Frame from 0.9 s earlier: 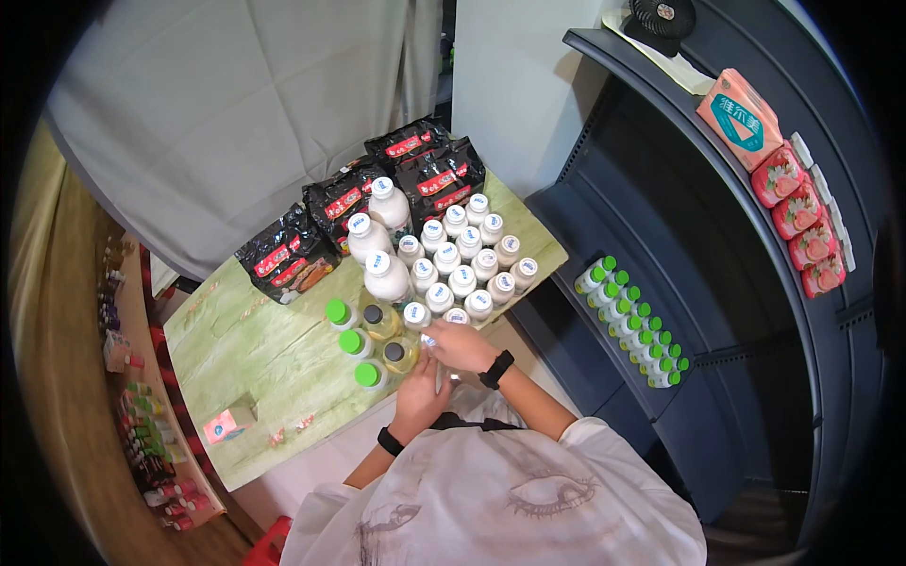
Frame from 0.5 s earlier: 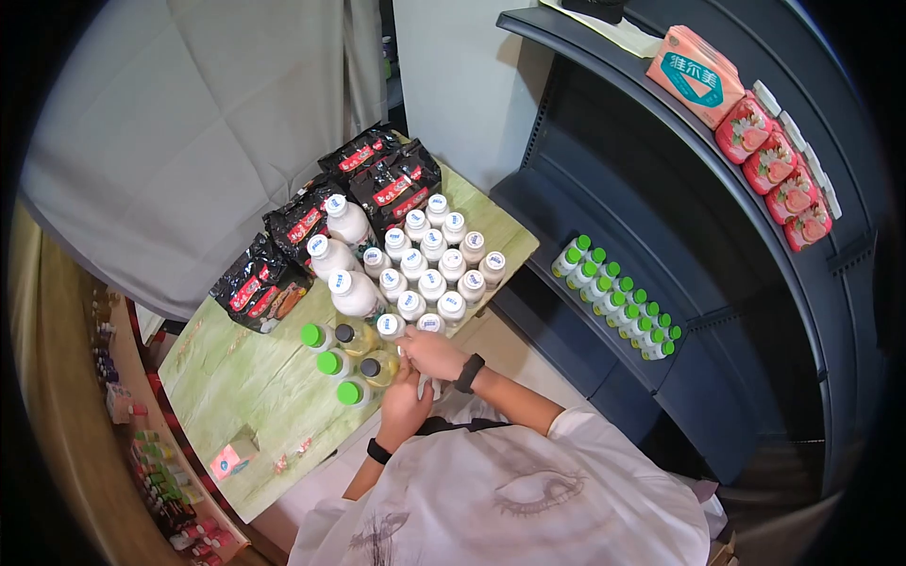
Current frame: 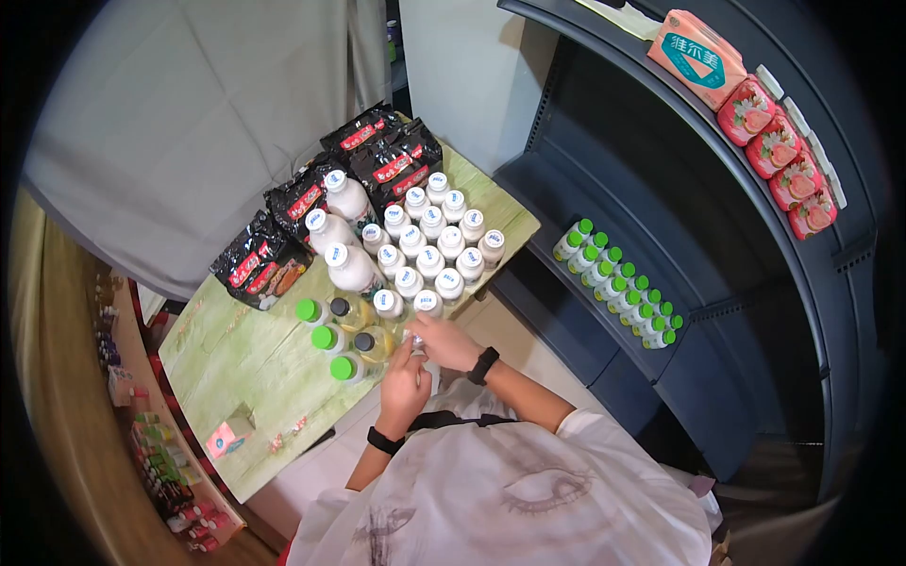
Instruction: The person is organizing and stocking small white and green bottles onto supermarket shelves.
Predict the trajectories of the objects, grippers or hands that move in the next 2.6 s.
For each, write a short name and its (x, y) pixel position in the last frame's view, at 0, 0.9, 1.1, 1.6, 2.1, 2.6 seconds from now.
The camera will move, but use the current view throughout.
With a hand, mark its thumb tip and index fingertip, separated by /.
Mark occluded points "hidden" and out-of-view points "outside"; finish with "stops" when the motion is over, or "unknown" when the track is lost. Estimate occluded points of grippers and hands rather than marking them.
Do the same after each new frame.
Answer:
small white bottle with white cap: (423, 357) (612, 420) (635, 435) (735, 438) (844, 396) (864, 380)
left hand: (422, 370)/(422, 355) (592, 433)/(598, 389) (614, 448)/(625, 405) (716, 448)/(735, 413) (829, 415)/(845, 378) (856, 393)/(865, 362)
right hand: (421, 343)/(410, 330) (620, 441)/(632, 415) (643, 457)/(657, 431) (741, 457)/(763, 427) (832, 427)/(852, 408) unknown

